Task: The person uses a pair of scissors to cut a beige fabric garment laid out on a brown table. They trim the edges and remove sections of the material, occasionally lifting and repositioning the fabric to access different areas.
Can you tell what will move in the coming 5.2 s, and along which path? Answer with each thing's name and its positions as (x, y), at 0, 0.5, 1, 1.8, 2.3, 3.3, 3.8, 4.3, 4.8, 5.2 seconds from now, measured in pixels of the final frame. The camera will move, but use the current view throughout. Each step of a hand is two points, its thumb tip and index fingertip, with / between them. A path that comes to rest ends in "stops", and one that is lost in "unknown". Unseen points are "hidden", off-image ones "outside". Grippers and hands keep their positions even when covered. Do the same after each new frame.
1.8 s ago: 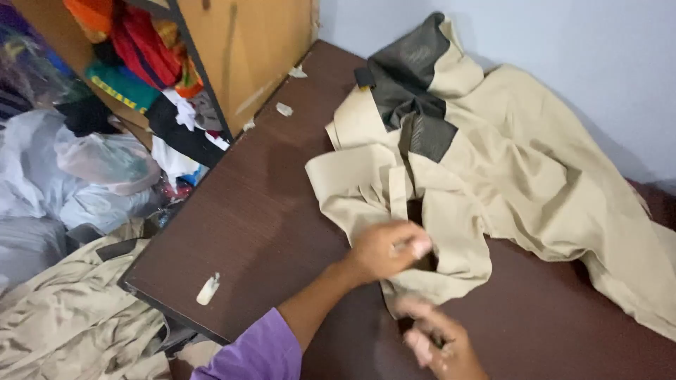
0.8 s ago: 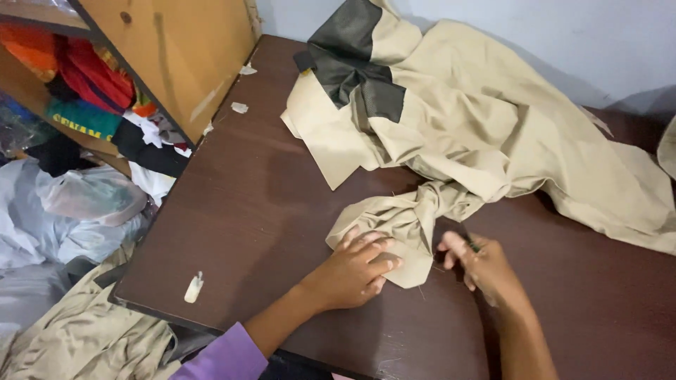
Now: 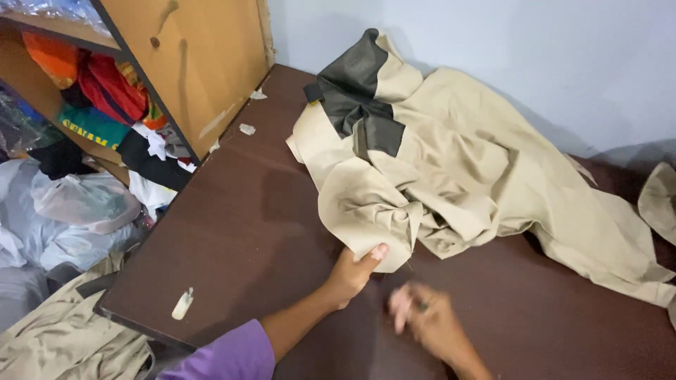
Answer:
beige shirt with dark mesh lining: (452, 167) (441, 160) stops
small black thread snips: (420, 305) (390, 336) (417, 272) (424, 274) (418, 269) (425, 268) (422, 267) (416, 341) (448, 262) (459, 263)
left hand: (384, 247)/(391, 237) (383, 246)/(388, 241) (385, 250)/(389, 236) (383, 250)/(390, 241) (388, 257)/(391, 250) (387, 258)/(390, 249) (391, 264)/(395, 257) (391, 258)/(396, 253) (362, 231)/(365, 225) (348, 212)/(359, 228)
right hand: (397, 298)/(395, 310) (369, 340)/(365, 344) (408, 279)/(411, 276) (413, 279)/(411, 276) (409, 274)/(408, 271) (417, 272)/(413, 263) (417, 273)/(414, 269) (388, 362)/(393, 369) (423, 267)/(427, 273) (434, 262)/(440, 269)

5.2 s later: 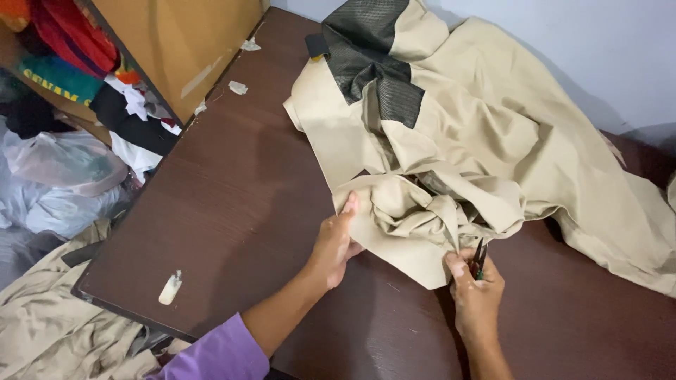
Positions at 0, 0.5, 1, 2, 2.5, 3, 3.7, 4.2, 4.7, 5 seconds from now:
small black thread snips: (478, 259) (466, 259) (436, 258) (442, 260) (421, 252) (420, 257) (456, 269) (439, 289) (456, 270) (431, 294)
left hand: (355, 196)/(367, 214) (337, 195)/(378, 189) (384, 227)/(391, 220) (391, 230)/(396, 222) (381, 218)/(388, 211) (391, 230)/(395, 218) (399, 241)/(400, 220) (406, 255)/(415, 235) stops
right hand: (450, 255)/(456, 263) (439, 256)/(436, 268) (417, 242)/(417, 225) (418, 250)/(416, 244) (414, 266)/(411, 255) (415, 258)/(419, 256) (430, 253)/(440, 249) (417, 272)/(411, 271) (428, 256)/(433, 245) (407, 275)/(403, 280)

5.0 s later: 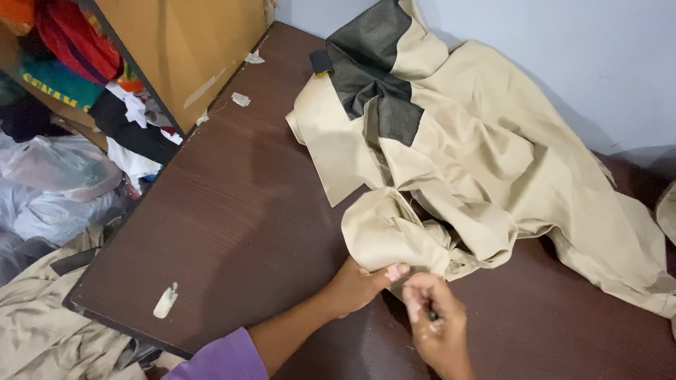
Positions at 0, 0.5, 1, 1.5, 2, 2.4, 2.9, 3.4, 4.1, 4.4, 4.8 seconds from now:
small black thread snips: (431, 312) (423, 270) (422, 269) (441, 280) (444, 273) (443, 294) (421, 302) (472, 296) (407, 336) (443, 294) (443, 315)
left hand: (406, 269)/(414, 253) (400, 260)/(403, 241) (401, 261)/(407, 243) (403, 261)/(404, 240) (354, 214)/(375, 214) (344, 204)/(368, 213) (366, 228)/(349, 251) (396, 281)/(405, 263) (379, 253)/(394, 247) (391, 287)/(409, 262) (390, 276)/(408, 259)
right hand: (407, 292)/(403, 297) (416, 276)/(414, 287) (417, 275)/(414, 289) (419, 273)/(426, 282) (432, 270)/(447, 266) (430, 272)/(436, 266) (401, 283)/(404, 276) (458, 275)/(465, 276) (391, 307)/(386, 313) (412, 279)/(414, 276) (413, 299)/(413, 306)

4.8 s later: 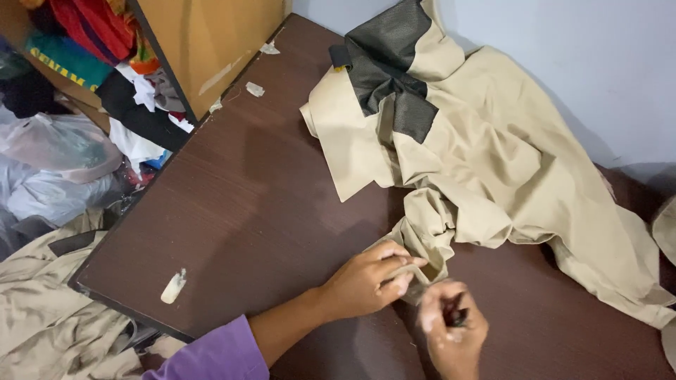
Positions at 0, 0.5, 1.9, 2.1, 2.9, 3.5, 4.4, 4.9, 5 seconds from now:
beige shirt with dark mesh lining: (480, 155) (478, 156) (477, 157) (478, 158) (478, 159) (481, 162) (494, 167) stops
small black thread snips: (456, 315) (436, 276) (484, 305) outside (459, 314) (470, 273) (431, 274) (433, 252) (423, 255)
left hand: (404, 274)/(423, 258) (398, 248)/(416, 245) (409, 267)/(423, 262) (398, 243)/(413, 245) (395, 240)/(410, 244) (311, 187)/(317, 183) (354, 211)/(371, 198) (354, 233)/(369, 193) (355, 234)/(365, 193)
right hand: (426, 297)/(426, 304) (429, 281)/(433, 279) (457, 296)/(455, 288) (415, 375)/(436, 371) outside (454, 266)/(436, 261) (402, 270)/(414, 275) (404, 253)/(400, 240) (400, 262)/(397, 263)

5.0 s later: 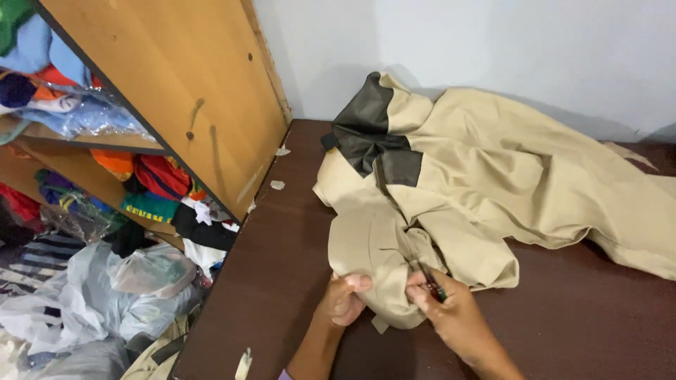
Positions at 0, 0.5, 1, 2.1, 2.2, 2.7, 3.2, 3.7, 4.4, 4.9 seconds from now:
beige shirt with dark mesh lining: (467, 188) (466, 187) (463, 189) (461, 187) (466, 188) (473, 191) (484, 190) (488, 195) (499, 199) (474, 200)
small black thread snips: (432, 283) (473, 304) (434, 336) (419, 311) (417, 299) (480, 269) (481, 251) (517, 251) (569, 260) (536, 275)
left hand: (370, 279)/(372, 242) (358, 252)/(368, 237) (378, 264)/(381, 258) (383, 259)/(391, 278) (385, 266)/(380, 292) (266, 321)/(254, 298) (377, 268)/(375, 259) (340, 326)/(339, 303) (318, 334)/(328, 331) (325, 332)/(330, 342)
right hand: (414, 294)/(411, 296) (442, 294)/(442, 295) (420, 314)/(417, 320) (411, 308)/(415, 276) (414, 302)/(417, 263) (466, 261)/(447, 251) (469, 246)/(459, 238) (493, 253)/(527, 230) (543, 256)/(550, 254) (519, 264)/(515, 262)

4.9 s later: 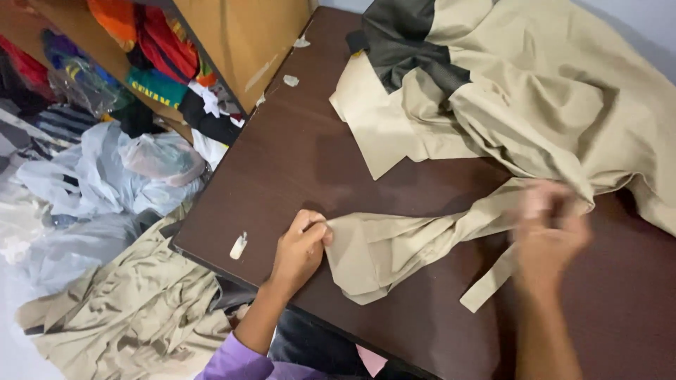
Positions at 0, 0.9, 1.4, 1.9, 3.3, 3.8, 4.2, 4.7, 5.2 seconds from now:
beige shirt with dark mesh lining: (512, 121) (513, 118) (502, 110) (502, 111) (532, 136) (538, 127) (547, 128) (517, 137) (519, 136)
small black thread snips: (556, 212) (476, 217) (460, 218) (456, 219) (448, 222) (446, 220) (543, 215) (505, 226) (421, 261)
left hand: (319, 233)/(322, 242) (385, 233)/(380, 232) (369, 228)/(374, 230) (380, 230)/(380, 231) (374, 305)/(376, 295) (372, 281)/(373, 259) (369, 276)/(368, 245) (350, 263)/(359, 241) (343, 273)/(361, 251)
right hand: (541, 198)/(536, 195) (445, 215)/(438, 216) (433, 219)/(425, 220) (430, 222)/(423, 222) (428, 220)/(423, 219) (430, 219)/(422, 223) (526, 200)/(519, 197) (478, 221)/(471, 209) (408, 264)/(400, 255)

